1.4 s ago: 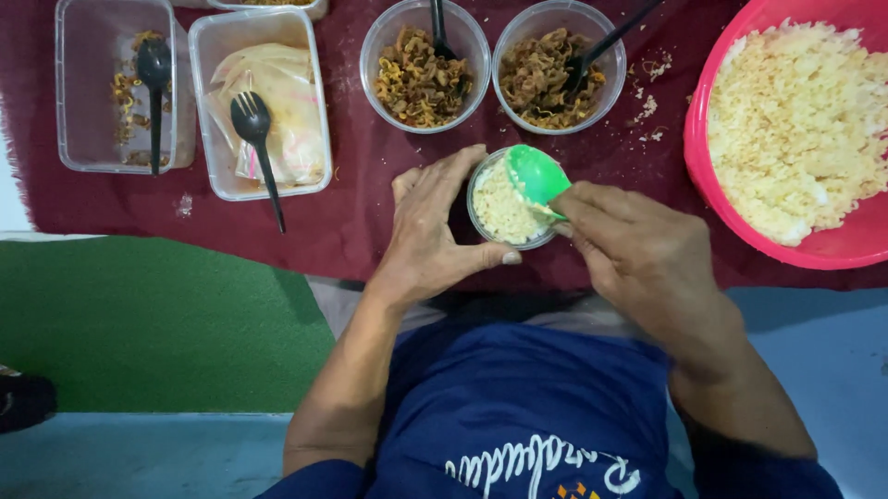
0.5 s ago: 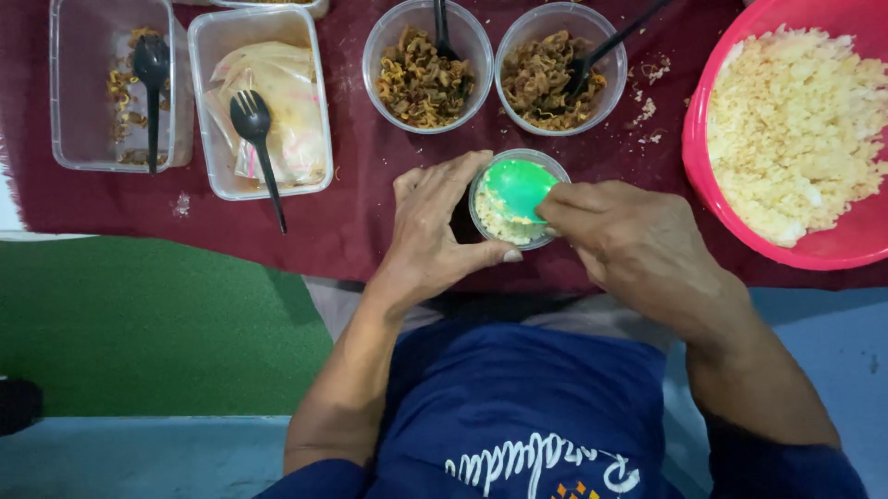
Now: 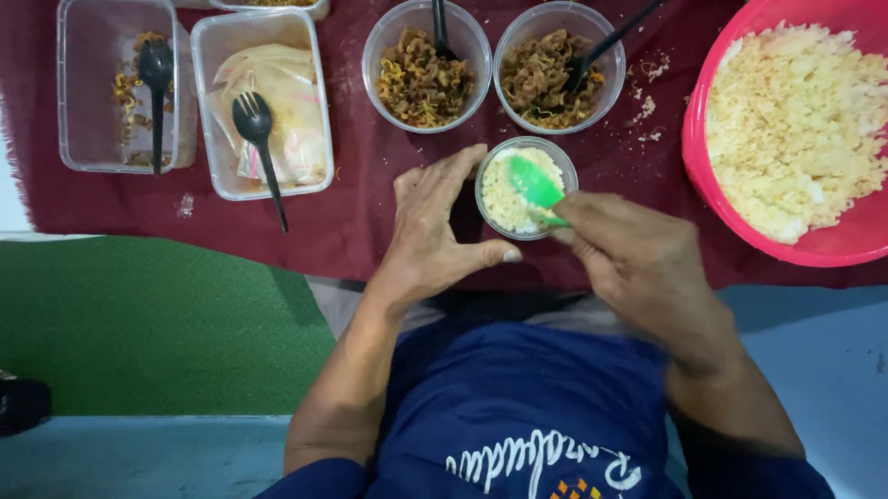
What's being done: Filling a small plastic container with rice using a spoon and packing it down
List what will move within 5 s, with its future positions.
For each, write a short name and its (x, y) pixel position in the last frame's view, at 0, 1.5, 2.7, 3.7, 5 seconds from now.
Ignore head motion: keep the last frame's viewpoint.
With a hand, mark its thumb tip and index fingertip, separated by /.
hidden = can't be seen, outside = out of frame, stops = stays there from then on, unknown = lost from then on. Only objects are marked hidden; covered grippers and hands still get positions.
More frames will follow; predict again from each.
green plastic spoon: (537, 187) (518, 203) (537, 190) (529, 195) (529, 192)
small round plastic container of rice: (526, 189) (518, 209) (521, 205) stops
right hand: (556, 235)/(551, 206) (546, 252)/(528, 228) (597, 240)/(548, 209) (577, 248)/(545, 224) (577, 248)/(544, 214)

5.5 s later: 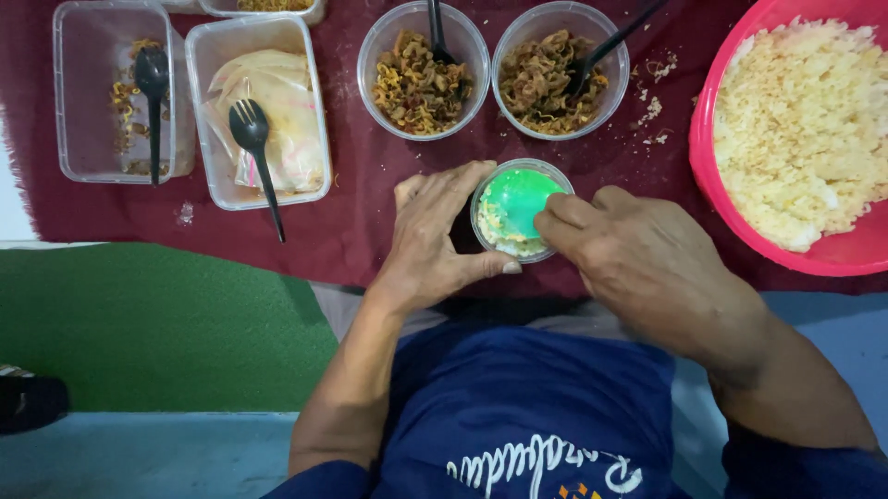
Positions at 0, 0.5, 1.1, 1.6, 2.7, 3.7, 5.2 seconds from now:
right hand: (581, 251)/(554, 240) (551, 256)/(538, 234) (574, 251)/(539, 223) (575, 246)/(548, 232) (566, 242)/(553, 221) (583, 241)/(541, 217) (580, 243)/(558, 230)

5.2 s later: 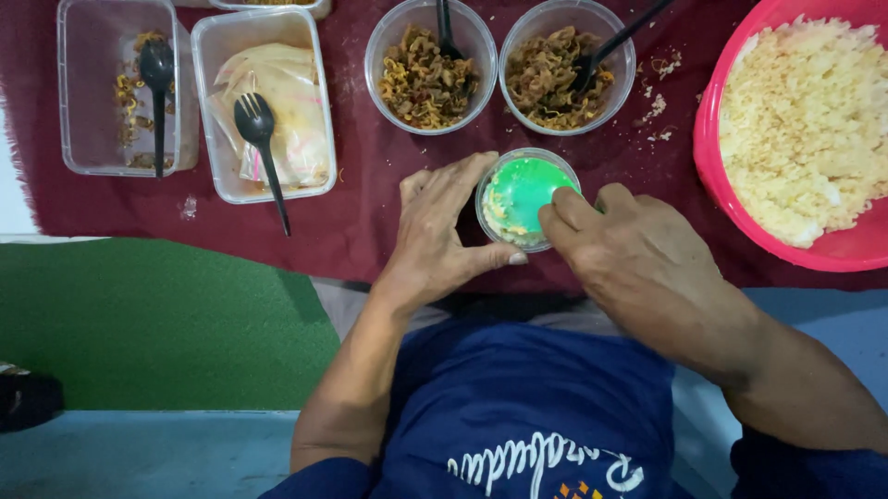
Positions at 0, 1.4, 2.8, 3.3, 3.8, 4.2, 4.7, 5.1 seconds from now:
green plastic spoon: (536, 194) (564, 187) (537, 182) (552, 188) (532, 188) (530, 190) (532, 190) (536, 195)
right hand: (583, 238)/(561, 226) (581, 237)/(581, 205) (568, 222)/(555, 204) (573, 236)/(569, 210) (563, 231)/(553, 220) (573, 240)/(549, 217) (560, 234)/(543, 213) (551, 237)/(539, 220)

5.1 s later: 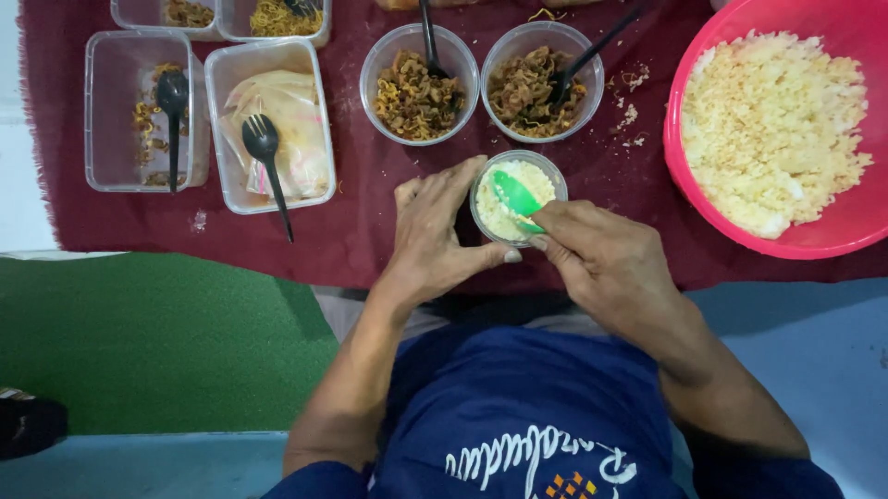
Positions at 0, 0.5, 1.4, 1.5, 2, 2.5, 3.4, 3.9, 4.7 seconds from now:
green plastic spoon: (518, 197) (555, 184) (530, 192) (530, 191) (535, 199) (554, 171) (539, 181) (526, 198) (535, 188)
small round plastic container of rice: (519, 200) (527, 202) (527, 200) (528, 201) (536, 198) (536, 193) (541, 192) (531, 198) (529, 199)
left hand: (521, 260)/(483, 159) (525, 272)/(498, 150) (520, 259)/(500, 157) (521, 260)/(501, 159) (521, 265)/(497, 149) (521, 256)/(496, 149) (518, 233)/(501, 159) (522, 253)/(501, 155) (520, 251)/(500, 158)
right hand: (533, 234)/(522, 220) (562, 232)/(559, 206) (570, 236)/(554, 222) (574, 238)/(552, 219) (546, 240)/(542, 222) (564, 211)/(559, 191) (575, 220)/(556, 209) (545, 239)/(540, 221) (563, 233)/(557, 227)

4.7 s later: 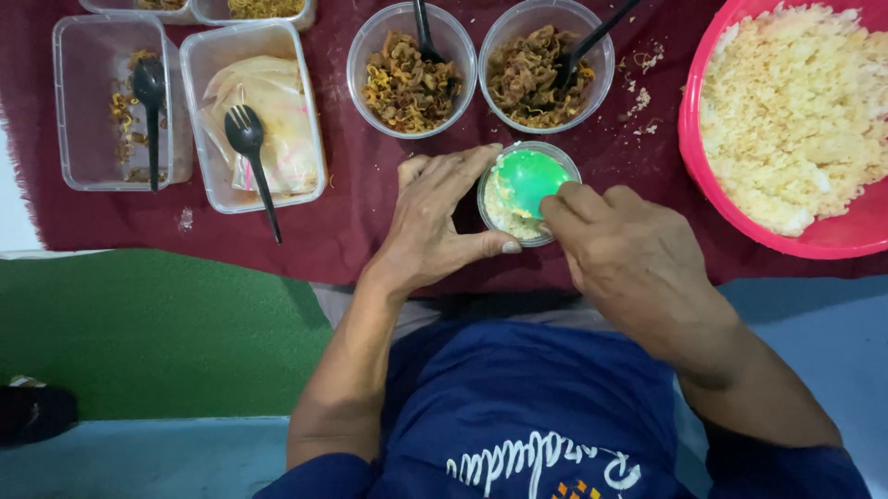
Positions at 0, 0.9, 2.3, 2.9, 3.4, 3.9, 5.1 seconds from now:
green plastic spoon: (536, 183) (533, 183) (537, 180) (554, 173) (541, 177) (542, 175) (531, 185)
left hand: (520, 250)/(498, 151) (513, 237)/(495, 149) (507, 223)/(495, 152) (516, 239)/(490, 148) (514, 230)/(492, 148) (509, 222)/(492, 150) (518, 256)/(488, 143)
right hand: (565, 231)/(558, 225) (559, 224)/(545, 208) (563, 224)/(547, 205) (563, 220)/(561, 199) (579, 229)/(564, 217) (560, 219)/(557, 217) (545, 234)/(540, 210)

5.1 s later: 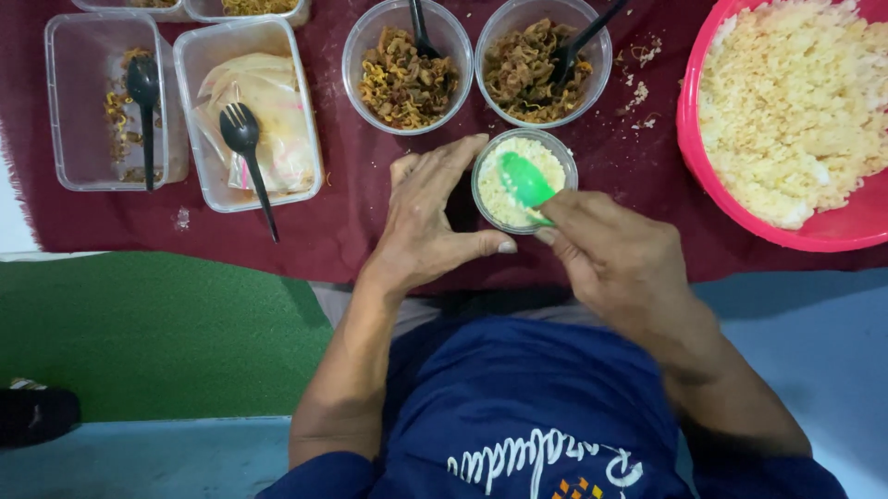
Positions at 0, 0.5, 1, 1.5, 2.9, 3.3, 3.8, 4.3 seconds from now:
green plastic spoon: (527, 182) (542, 169) (529, 168) (527, 172) (539, 179) (523, 175) (520, 182) (545, 168)
left hand: (514, 253)/(483, 140) (515, 246)/(480, 138) (512, 235)/(482, 142) (510, 231)/(482, 144) (516, 252)/(485, 142) (515, 248)/(488, 144) (513, 240)/(485, 141) (509, 230)/(483, 141)
right hand: (541, 230)/(536, 206) (553, 213)/(552, 187) (553, 213)/(550, 199) (552, 212)/(554, 210) (557, 223)/(549, 209) (544, 226)/(537, 204) (537, 225)/(531, 209) (559, 215)/(559, 195)

